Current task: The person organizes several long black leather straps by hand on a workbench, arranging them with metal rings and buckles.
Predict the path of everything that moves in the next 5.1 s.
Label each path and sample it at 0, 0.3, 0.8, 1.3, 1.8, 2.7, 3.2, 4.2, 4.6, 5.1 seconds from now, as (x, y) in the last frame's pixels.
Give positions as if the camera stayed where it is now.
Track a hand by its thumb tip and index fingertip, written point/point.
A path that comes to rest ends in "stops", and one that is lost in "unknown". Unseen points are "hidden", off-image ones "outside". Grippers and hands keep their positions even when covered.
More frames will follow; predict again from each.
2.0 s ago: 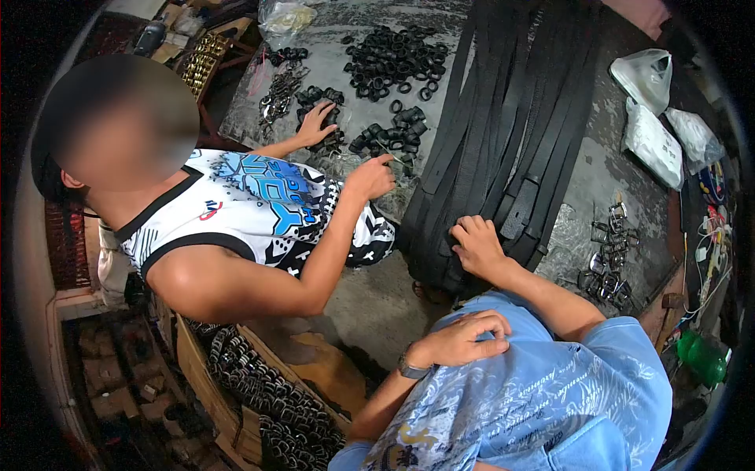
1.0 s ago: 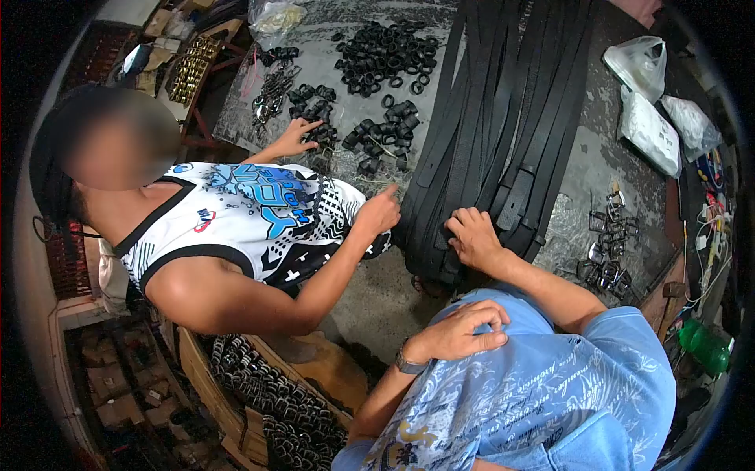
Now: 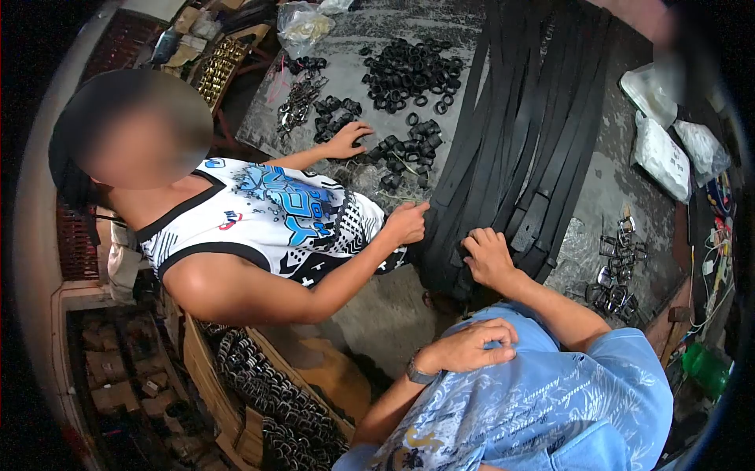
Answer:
left hand: (509, 357)/(504, 352) (509, 377)/(529, 359) (515, 375)/(508, 367) (510, 407)/(492, 393) (481, 445)/(474, 431) (413, 368)/(422, 370) (460, 427)/(459, 425) outside outside outside
right hand: (470, 261)/(468, 246) (471, 264)/(468, 249) (471, 263)/(470, 249) (607, 314)/(628, 301) unknown

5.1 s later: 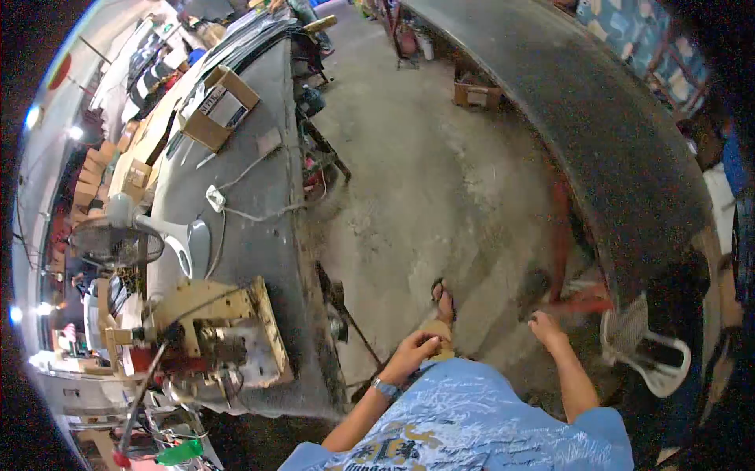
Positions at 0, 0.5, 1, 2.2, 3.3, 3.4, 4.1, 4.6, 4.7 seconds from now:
left hand: (438, 338)/(443, 338) (425, 104)/(429, 110) (378, 53)/(381, 58) (273, 25)/(272, 33) (266, 32)/(267, 42) (264, 30)/(267, 40) (263, 29)/(266, 29) (266, 30)/(268, 33) (267, 30)/(266, 36)
right hand: (530, 323)/(535, 315) (511, 200)/(514, 204) (427, 64)/(429, 64) (307, 5)/(308, 7) (268, 26)/(271, 30) (266, 26)/(270, 29) (265, 29)/(267, 35) (267, 24)/(267, 28) (269, 19)/(267, 23)

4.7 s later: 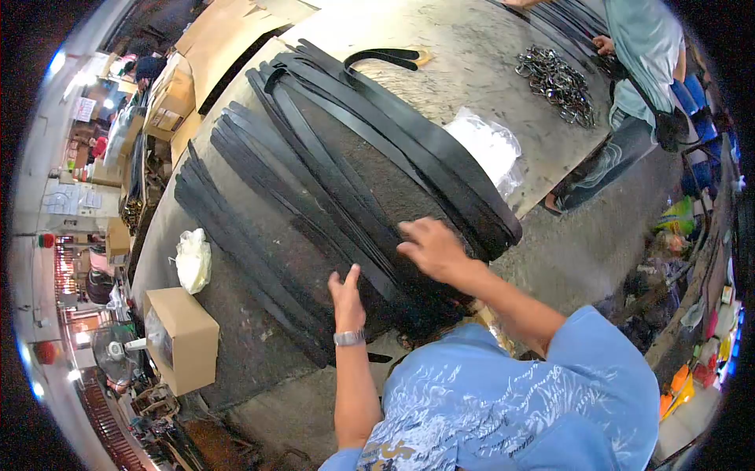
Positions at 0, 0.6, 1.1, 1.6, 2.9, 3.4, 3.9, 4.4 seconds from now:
thick bundle of black leather straps: (409, 133) (419, 144) (407, 140) (399, 124) (392, 121) (245, 23) hidden hidden
left hand: (355, 268)/(345, 266) (462, 213)/(436, 212) (482, 210)/(450, 205) (464, 209)/(438, 210) (425, 175)/(450, 173) (184, 93)/(161, 65) unknown
right hand: (402, 248)/(405, 226) (493, 182)/(490, 191) (474, 203)/(472, 208) (476, 207)/(467, 191) (460, 195)/(448, 184) (166, 68)/(181, 58) unknown

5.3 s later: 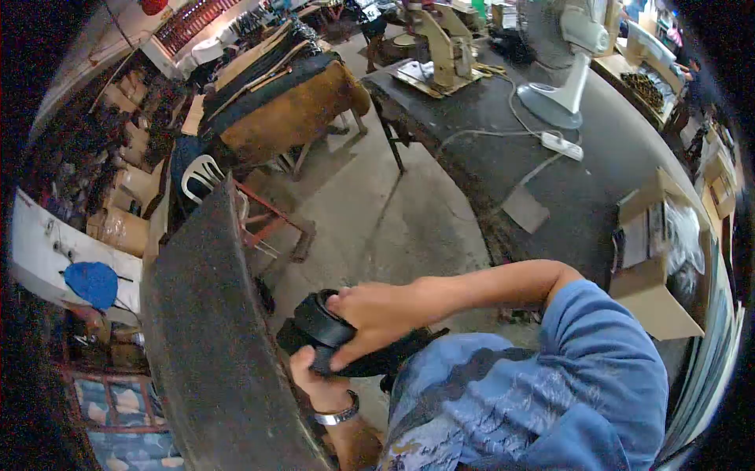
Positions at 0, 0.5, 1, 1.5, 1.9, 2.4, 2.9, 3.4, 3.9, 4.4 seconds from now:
thick bundle of black leather straps: (316, 332) (264, 145) (267, 70) (293, 31) (326, 9) outside outside outside outside outside
left hand: (305, 350)/(318, 305) (253, 140)/(277, 131) (253, 67)/(279, 68) (285, 26)/(306, 30) (312, 17)/(330, 19) (350, 8)/(354, 7) (346, 0)/(347, 0) outside outside outside
right hand: (342, 362)/(344, 324) (270, 172)/(273, 151) (264, 78)/(267, 78) (285, 33)/(292, 32) (321, 7)/(326, 8) outside outside outside outside/(320, 1) outside

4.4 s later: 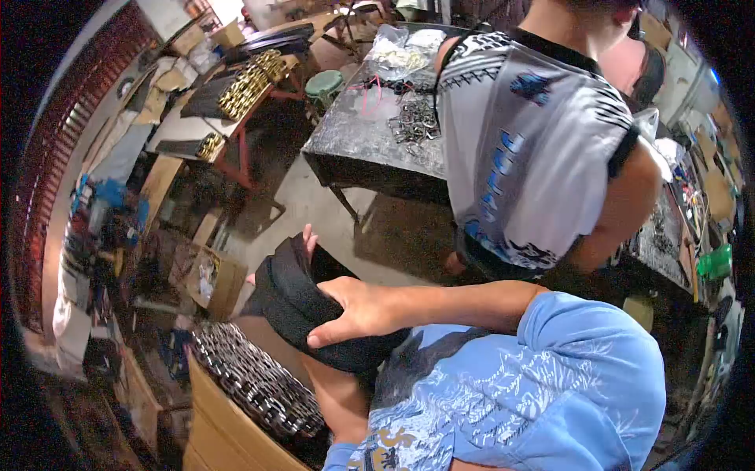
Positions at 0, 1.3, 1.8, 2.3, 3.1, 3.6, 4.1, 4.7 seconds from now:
thick bundle of black leather straps: (301, 300) outside outside (452, 26) (453, 92) (452, 100) (455, 104) (447, 102)
left hand: (261, 304)/(295, 263) outside outside outside (425, 59)/(425, 64) (364, 127)/(368, 120) (373, 131)/(377, 124) (405, 133)/(410, 133)
right hand: (313, 345)/(301, 319) (226, 59)/(237, 49) outside (451, 27)/(453, 31) (432, 140)/(442, 151) (434, 159)/(448, 163) (453, 162)/(463, 167) (444, 153)/(460, 161)

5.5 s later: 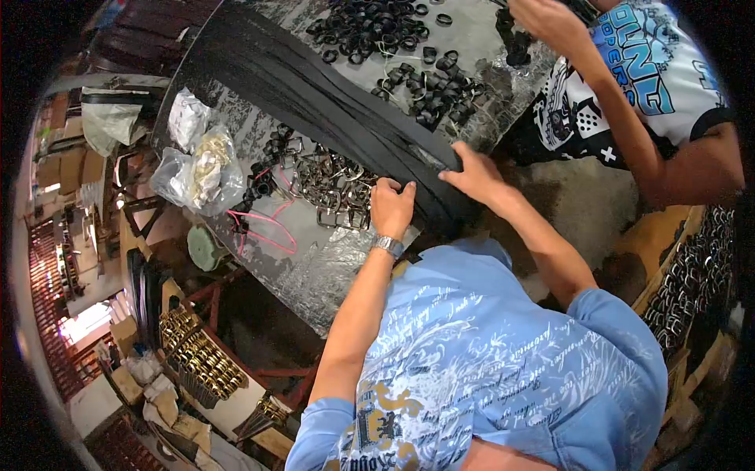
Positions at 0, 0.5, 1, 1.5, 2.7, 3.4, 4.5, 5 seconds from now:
thick bundle of black leather straps: (336, 108) (335, 108) (340, 124) (371, 162) (343, 130) (336, 124) (343, 129) (344, 126)
left hand: (413, 188)/(392, 186) (415, 173)/(366, 163) (384, 185)/(372, 180) (387, 190)/(377, 182) (409, 196)/(404, 185) (410, 196)/(403, 186) (411, 194)/(404, 185) (413, 190)/(405, 179)
right hand: (442, 175)/(450, 152) (456, 157)/(467, 138) (453, 165)/(460, 155) (444, 178)/(450, 167) (406, 163)/(418, 134) (423, 134)/(421, 125) (424, 147)/(428, 127) (426, 155)/(431, 139)

